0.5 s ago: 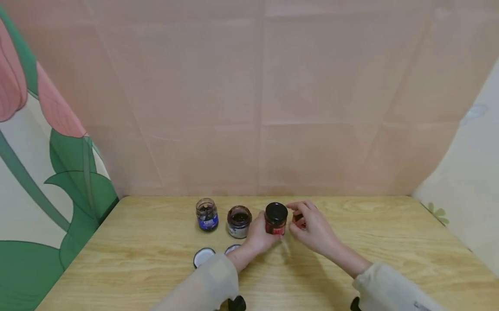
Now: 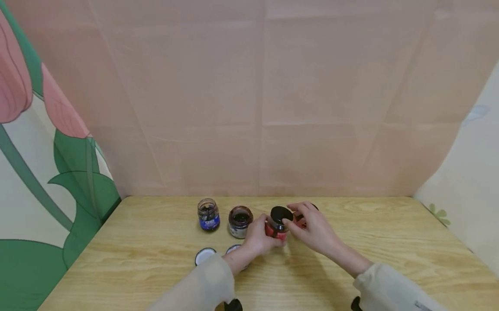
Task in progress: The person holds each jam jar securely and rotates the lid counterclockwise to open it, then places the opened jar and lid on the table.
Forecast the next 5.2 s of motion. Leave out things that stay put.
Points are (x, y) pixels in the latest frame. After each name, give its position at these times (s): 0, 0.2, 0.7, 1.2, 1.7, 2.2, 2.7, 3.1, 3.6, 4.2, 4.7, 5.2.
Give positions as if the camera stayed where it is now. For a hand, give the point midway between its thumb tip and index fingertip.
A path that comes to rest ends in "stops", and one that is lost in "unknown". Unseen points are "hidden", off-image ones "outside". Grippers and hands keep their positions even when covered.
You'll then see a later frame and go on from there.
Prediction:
slim glass jam jar with red label: (278, 227) (277, 228) (276, 232) (271, 235) (269, 235) (268, 235) (268, 235) (265, 234) (268, 233) (268, 231) (269, 226) (269, 221)
small black lid with white lining: (281, 215) (284, 216) (287, 216) (289, 224) (286, 226) (286, 226) (287, 228) (284, 228) (287, 227) (287, 225) (293, 220) (298, 232)
left hand: (289, 233) (289, 233) (289, 238) (286, 243) (283, 243) (281, 241) (280, 242) (278, 241) (280, 239) (280, 237) (280, 232) (280, 225)
right hand: (295, 215) (293, 214) (294, 215) (294, 223) (290, 225) (291, 216) (293, 229) (289, 226) (294, 225) (293, 224) (299, 221) (303, 233)

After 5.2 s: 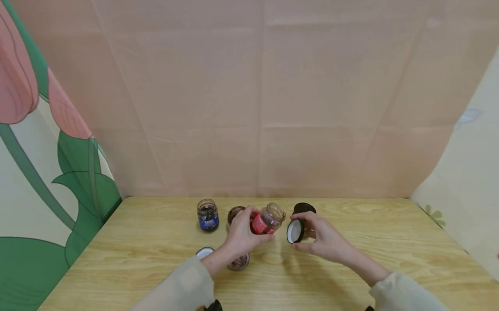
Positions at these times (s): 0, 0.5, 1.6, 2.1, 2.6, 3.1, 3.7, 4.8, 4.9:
small black lid with white lining: (296, 231) (295, 241) (290, 250) (285, 255) (280, 257) (277, 255) (277, 255) (281, 257) (281, 257)
left hand: (278, 225) (280, 220) (281, 220) (283, 222) (284, 223) (283, 223) (285, 219) (289, 210) (291, 209)
right hand: (300, 232) (299, 242) (294, 252) (290, 257) (286, 261) (284, 260) (283, 259) (307, 237) (311, 231)

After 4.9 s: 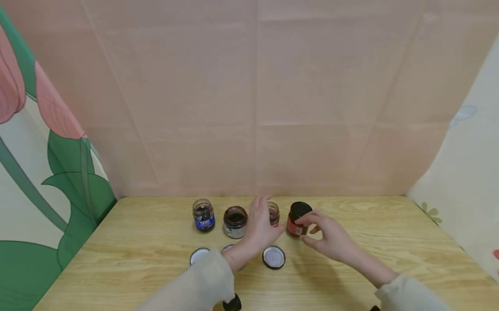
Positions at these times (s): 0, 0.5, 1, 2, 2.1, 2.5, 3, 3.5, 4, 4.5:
glass jam jar with pink-red label: (299, 220) (299, 220) (299, 220) (300, 219) (301, 220) (304, 225) (311, 228) (310, 231) (306, 232) (303, 231)
wide black lid with white lining: (301, 210) (301, 210) (301, 210) (301, 211) (302, 211) (305, 215) (314, 218) stops
left hand: (287, 209) (299, 207) (311, 207) (307, 220) (309, 223) (314, 230) (318, 233) (322, 240) (316, 242) (313, 239)
right hand: (307, 232) (321, 223) (329, 215) (330, 216) (330, 216) (326, 215) (325, 216) (327, 218) (321, 222) (319, 217)

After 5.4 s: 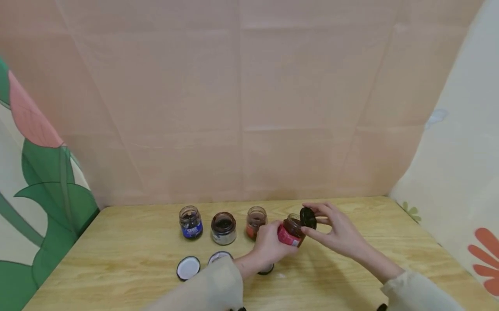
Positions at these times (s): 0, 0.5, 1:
wide black lid with white lining: (308, 219) (319, 231) (321, 245)
right hand: (312, 217) (325, 231) (325, 244)

